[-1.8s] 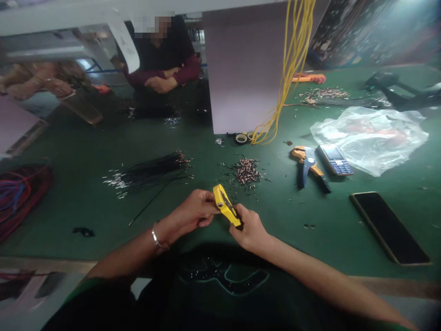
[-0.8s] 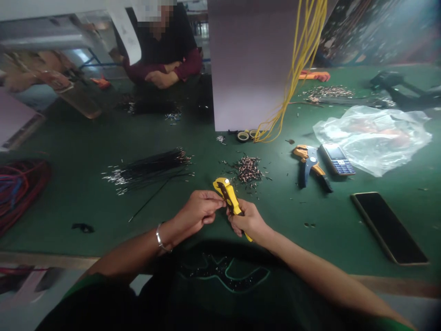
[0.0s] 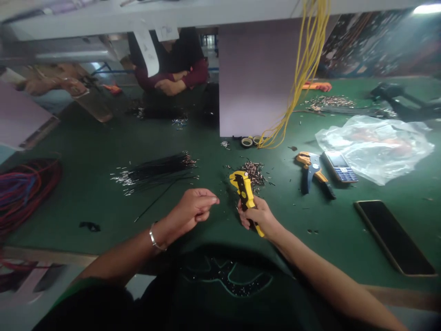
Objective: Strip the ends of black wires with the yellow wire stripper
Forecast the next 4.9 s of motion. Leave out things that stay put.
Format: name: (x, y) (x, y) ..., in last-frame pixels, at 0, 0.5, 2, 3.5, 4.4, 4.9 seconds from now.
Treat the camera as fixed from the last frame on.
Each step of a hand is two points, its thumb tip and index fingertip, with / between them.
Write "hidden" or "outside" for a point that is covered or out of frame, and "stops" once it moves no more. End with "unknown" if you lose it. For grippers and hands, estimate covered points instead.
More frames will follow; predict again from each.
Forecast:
yellow wire stripper: (246, 195) (246, 195) (242, 203) (241, 205) (240, 202) (294, 175)
single black wire: (219, 201) (220, 195) (218, 192) (217, 193) (217, 193) (194, 187)
left hand: (220, 200)/(217, 204) (219, 196)/(219, 198) (215, 194)/(217, 201) (215, 195)/(215, 200) (213, 194)/(215, 196) (199, 189)/(201, 192)
right hand: (243, 215)/(242, 206) (249, 222)/(240, 208) (250, 231)/(237, 220) (249, 237)/(244, 231) (249, 237)/(240, 226) (272, 211)/(267, 200)

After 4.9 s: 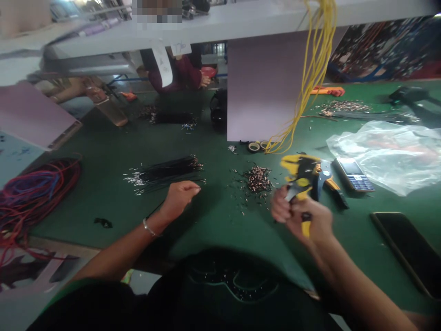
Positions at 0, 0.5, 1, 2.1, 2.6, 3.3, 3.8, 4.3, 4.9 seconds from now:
yellow wire stripper: (303, 180) (259, 198) (259, 195) (245, 204) (244, 204) (244, 202) (243, 202) (245, 198) (248, 192)
single black wire: (201, 188) (219, 189) (236, 195) hidden hidden hidden hidden hidden hidden
left hand: (206, 190)/(208, 193) (218, 189)/(214, 192) (237, 194)/(233, 197) (249, 207)/(239, 211) (250, 209)/(238, 213) (237, 211)/(244, 210) (233, 211)/(240, 209) (239, 206)/(240, 206) (252, 198)/(242, 196)
right hand: (279, 215)/(274, 204) (260, 227)/(251, 213) (256, 224)/(248, 208) (255, 218)/(252, 201) (255, 219)/(252, 205) (254, 220)/(254, 215) (252, 219)/(254, 218) (252, 216)/(254, 213) (253, 210)/(257, 208)

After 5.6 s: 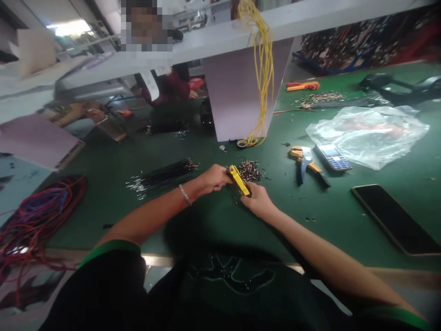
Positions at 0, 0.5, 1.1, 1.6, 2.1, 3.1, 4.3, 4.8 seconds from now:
yellow wire stripper: (238, 181) (245, 182) (256, 180) (242, 190) (238, 195) (237, 193) (239, 197) (240, 197)
single black wire: hidden (199, 185) (212, 180) (209, 215) (195, 203) (210, 185) (215, 188) (215, 189)
left hand: (236, 183)/(233, 181) (198, 185)/(198, 187) (211, 182)/(211, 185) (212, 216)/(207, 220) (196, 204)/(193, 207) (206, 188)/(208, 189) (211, 190)/(215, 191) (212, 191)/(216, 191)
right hand: (245, 197)/(246, 196) (248, 199)/(244, 193) (257, 199)/(250, 191) (247, 209)/(236, 197) (243, 218)/(232, 207) (240, 218)/(227, 201) (247, 224)/(228, 209) (246, 224)/(230, 212)

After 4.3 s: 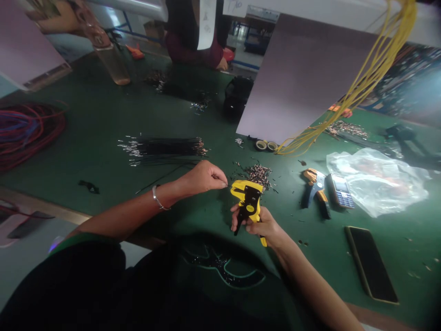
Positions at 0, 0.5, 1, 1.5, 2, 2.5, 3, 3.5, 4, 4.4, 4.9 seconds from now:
yellow wire stripper: (250, 202) (250, 203) (250, 203) (249, 203) (248, 205) (247, 207) (245, 209) (241, 208) stops
single black wire: (228, 185) (229, 186) (229, 187) (228, 189) (227, 190) (226, 190) (224, 191) (222, 190) (221, 189) (218, 190) (213, 184)
left hand: (223, 185)/(226, 188) (225, 187)/(228, 188) (227, 188)/(228, 188) (226, 190)/(228, 190) (225, 190)/(227, 191) (222, 190)/(225, 192) (221, 192)/(222, 193) (220, 191)/(220, 192) (219, 190)/(219, 190) (218, 191)/(218, 191) (195, 174)/(200, 165)
right hand: (249, 233)/(234, 211) (249, 232)/(235, 215) (248, 232)/(236, 217) (245, 232)/(237, 218) (240, 228)/(238, 222) (236, 228)/(238, 224) stops

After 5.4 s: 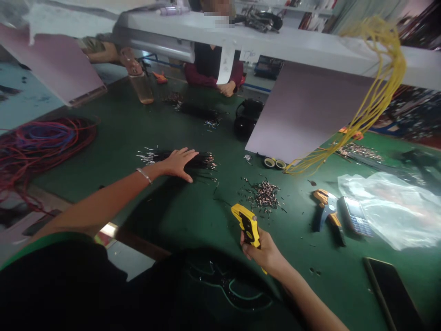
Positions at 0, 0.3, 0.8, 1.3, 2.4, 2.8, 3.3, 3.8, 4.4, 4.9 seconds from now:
single black wire: (220, 198) (220, 198) (221, 198) (221, 198) (229, 199) (231, 198) (229, 197) (228, 178) (232, 182) (234, 180)
left hand: (192, 181)/(199, 153) (190, 175)/(198, 151) (186, 164)/(192, 159) (185, 163)/(192, 161) (225, 195)/(229, 194) (222, 185)/(227, 187) (220, 188)/(225, 192) (229, 181)/(233, 185) (238, 182)/(234, 187) (239, 183)/(235, 187)

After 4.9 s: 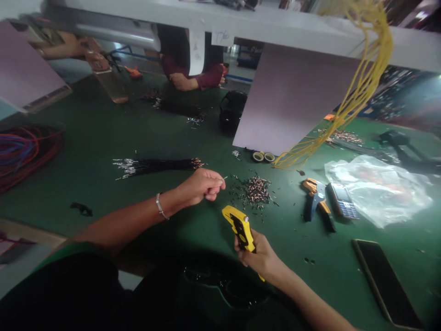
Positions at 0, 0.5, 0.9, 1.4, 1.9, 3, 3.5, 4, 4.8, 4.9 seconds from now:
yellow wire stripper: (240, 228) (244, 223) (244, 224) (239, 228) (238, 231) (255, 221) (252, 222) (257, 220) (251, 226) (247, 229)
single black wire: (222, 182) (222, 181) (222, 187) (218, 183) (216, 183) (213, 179) (212, 177) (216, 176) (234, 184) (232, 184)
left hand: (227, 185)/(224, 189) (225, 184)/(224, 188) (223, 188)/(221, 193) (221, 187)/(219, 191) (219, 188)/(217, 192) (213, 179)/(218, 176) (211, 178)/(214, 175) (207, 174)/(210, 175) (232, 191)/(233, 191) (231, 192)/(231, 194)
right hand: (242, 255)/(238, 246) (246, 253)/(241, 243) (246, 253)/(240, 243) (245, 255)/(238, 246) (244, 258)/(238, 249) (250, 250)/(248, 241) (249, 252)/(247, 244) (252, 251)/(250, 242) (247, 258)/(245, 247) (246, 258)/(242, 247)

